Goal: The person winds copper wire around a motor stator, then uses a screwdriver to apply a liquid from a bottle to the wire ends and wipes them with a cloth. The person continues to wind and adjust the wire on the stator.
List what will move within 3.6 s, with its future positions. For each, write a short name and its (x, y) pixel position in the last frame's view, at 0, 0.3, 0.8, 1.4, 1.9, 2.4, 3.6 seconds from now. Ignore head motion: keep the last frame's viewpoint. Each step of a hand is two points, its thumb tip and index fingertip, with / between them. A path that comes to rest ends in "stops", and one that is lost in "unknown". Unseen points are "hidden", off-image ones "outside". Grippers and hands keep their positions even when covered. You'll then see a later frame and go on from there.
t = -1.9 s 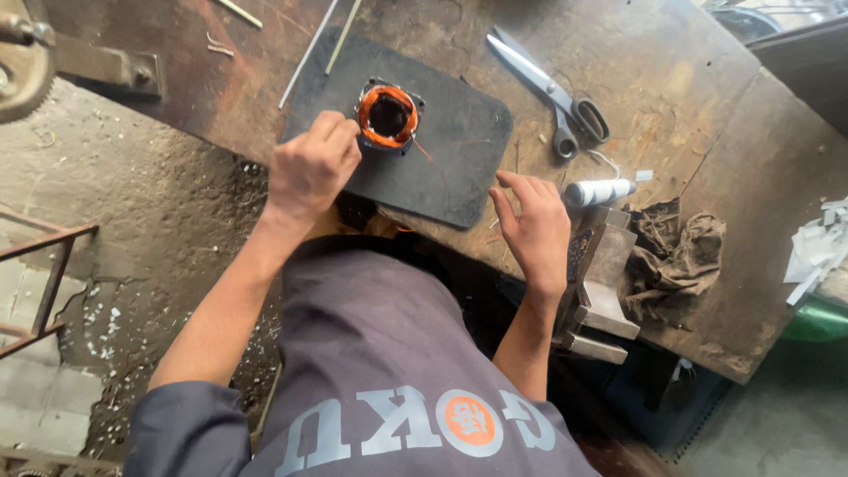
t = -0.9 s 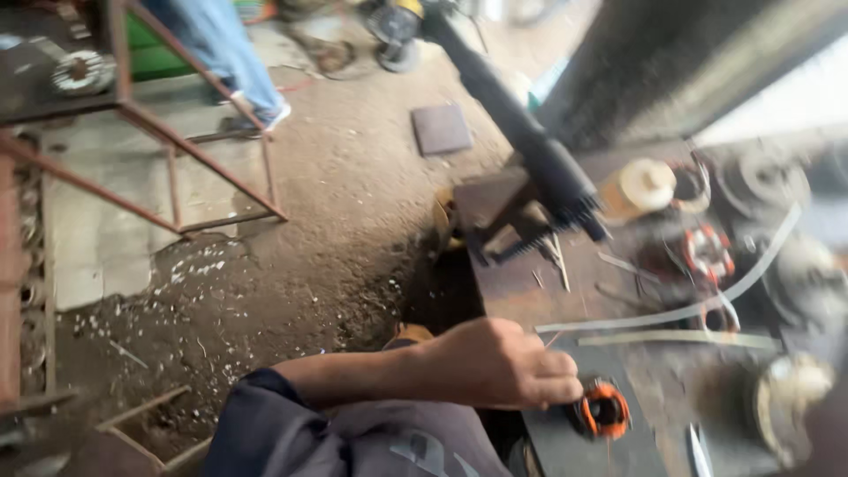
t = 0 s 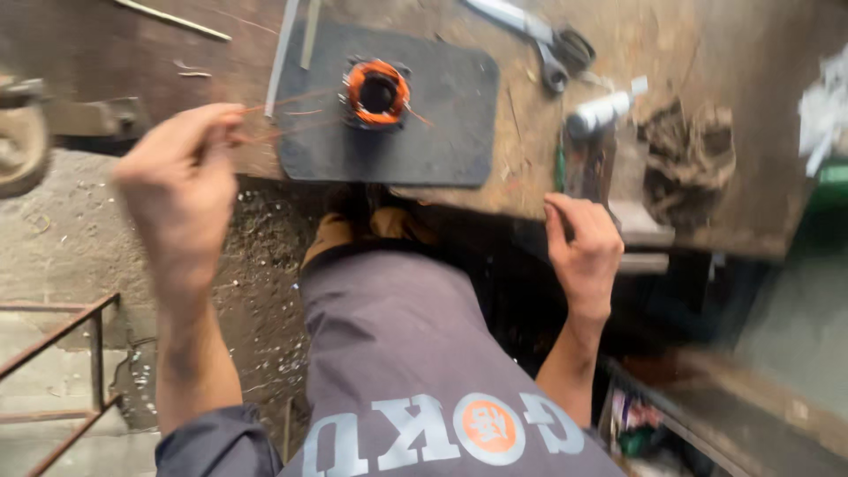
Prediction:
metal workbench drawer: hidden hidden hidden (645, 257) (648, 258) (651, 277) hidden
long copper wire lead: (292, 131) (325, 130) stops
left hand: (212, 131)/(222, 112) (178, 181)/(185, 155) (294, 115)/(283, 87) (645, 290)/(677, 230) (617, 268)/(649, 221) (621, 270)/(639, 234) unknown
right hand: (548, 209)/(551, 200) (533, 258)/(538, 250) (641, 307)/(640, 300) (695, 242)/(675, 220) (683, 247)/(658, 224) (681, 288)/(660, 256) (530, 154)/(545, 124)

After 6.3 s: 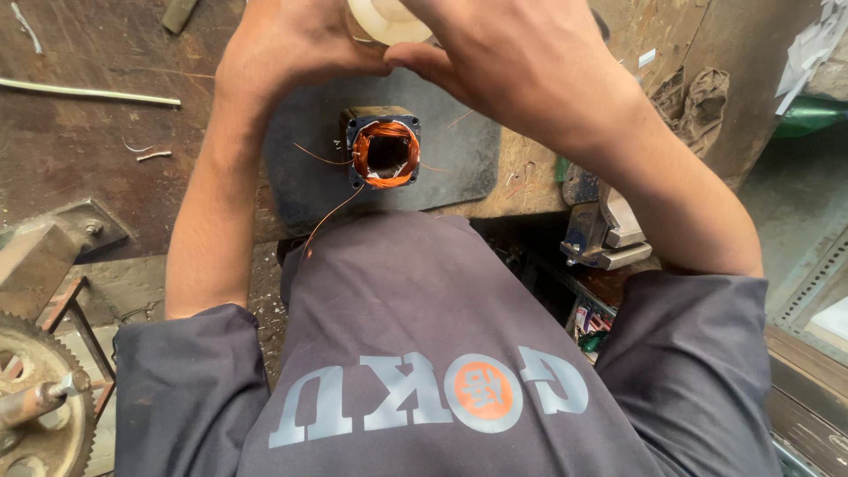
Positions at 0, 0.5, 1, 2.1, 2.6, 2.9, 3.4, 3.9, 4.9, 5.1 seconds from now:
green-handled screwdriver: hidden hidden hidden (825, 294) hidden hidden (655, 62) outside outside outside

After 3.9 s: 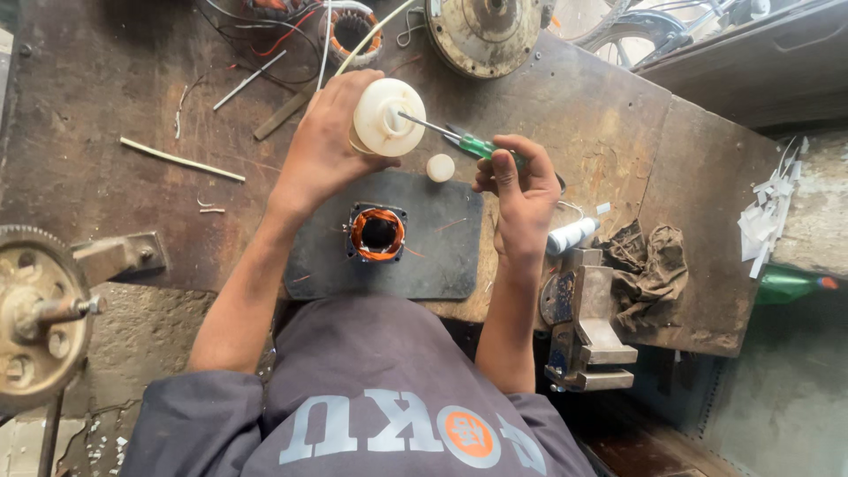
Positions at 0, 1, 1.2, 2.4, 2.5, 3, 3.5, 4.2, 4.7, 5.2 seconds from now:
green-handled screwdriver: (466, 142) (528, 67) (517, 94) (464, 221) (470, 234) (480, 234) (473, 240) (465, 235) stops
short copper wire lead: (415, 253) (415, 253) (415, 253) (415, 253) (411, 267) stops
left hand: (401, 164)/(382, 70) (408, 301)/(415, 298) (420, 280)/(419, 271) (444, 286)/(450, 275) (445, 286)/(451, 275) (443, 286)/(450, 276) (444, 293)/(450, 282) stops
right hand: (501, 159)/(500, 141) (559, 64)/(542, 52) (539, 10)/(527, 13) (477, 223)/(467, 211) (481, 233)/(470, 220) (493, 235)/(485, 222) (486, 241)/(480, 228) (479, 237)/(470, 229) (475, 229)/(468, 220) (474, 230)/(468, 217)

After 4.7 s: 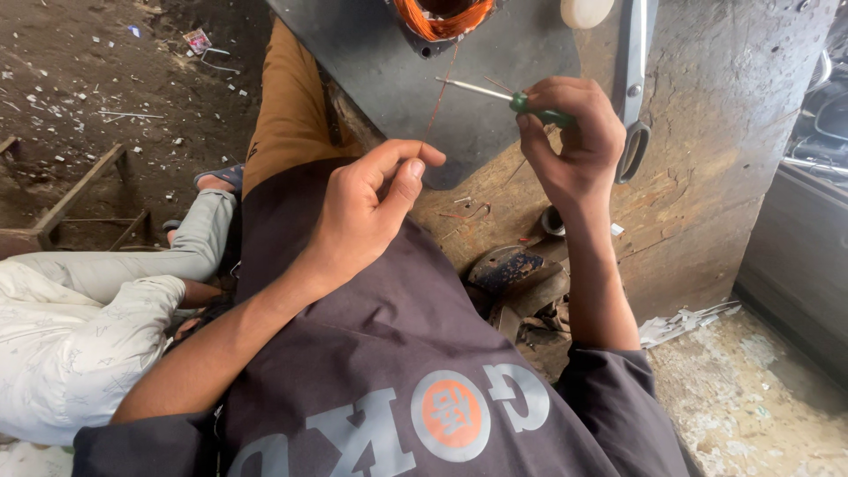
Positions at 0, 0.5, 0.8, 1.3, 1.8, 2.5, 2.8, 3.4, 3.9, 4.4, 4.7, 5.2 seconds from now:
green-handled screwdriver: (517, 102) (512, 106) (507, 118) (513, 127) (516, 105) (519, 99) (511, 117) (498, 117) (506, 137) (515, 102) (494, 142) (513, 146)
right hand: (524, 120)/(538, 102) (522, 120)/(531, 99) (518, 129)/(524, 112) (521, 136)/(528, 115) (519, 125)/(527, 97) (520, 119)/(531, 102) (514, 132)/(524, 121) (507, 133)/(511, 108) (517, 150)/(517, 126) (523, 116)/(526, 90) (508, 148)/(505, 126) (525, 149)/(523, 126)

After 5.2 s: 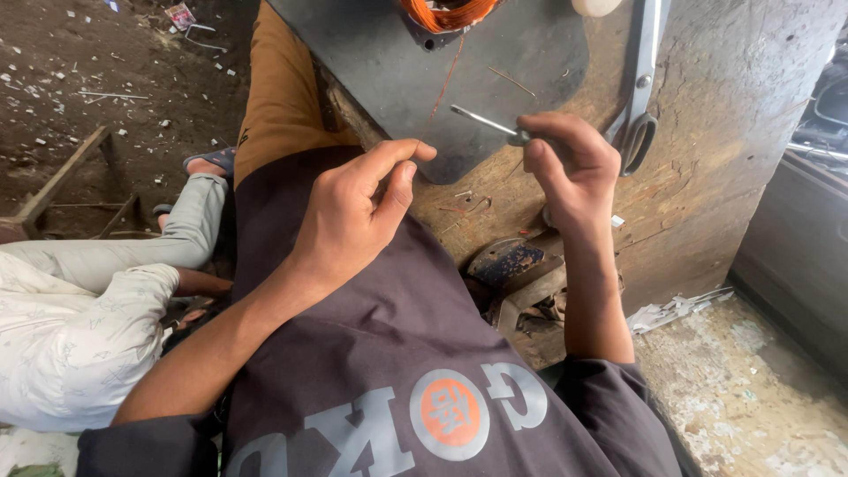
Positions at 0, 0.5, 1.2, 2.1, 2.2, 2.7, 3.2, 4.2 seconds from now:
green-handled screwdriver: (514, 134) (510, 100) (517, 97) (536, 130) (547, 148) (481, 180) (274, 129) (283, 85)
left hand: (411, 168)/(424, 149) (414, 170)/(427, 151) (381, 161)/(398, 134) (413, 158)/(400, 103) (399, 130)/(387, 63) outside outside outside
right hand: (525, 138)/(524, 114) (521, 112)/(520, 88) (536, 111)/(536, 97) (548, 143)/(546, 118) (559, 163)/(554, 132) (481, 204)/(494, 174) (257, 146)/(287, 129) (264, 100)/(288, 92)

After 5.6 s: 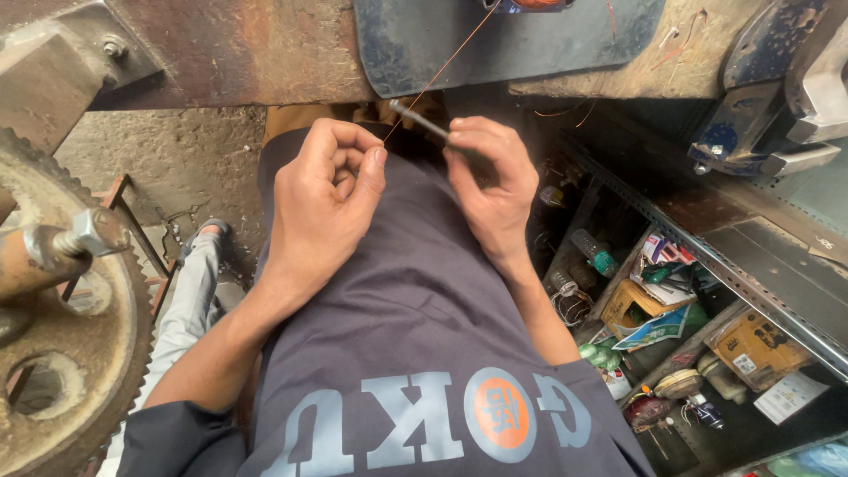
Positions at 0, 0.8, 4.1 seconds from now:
green-handled screwdriver: (447, 136) (464, 155) hidden
right hand: (449, 152)/(455, 137) (472, 172)/(477, 146) unknown

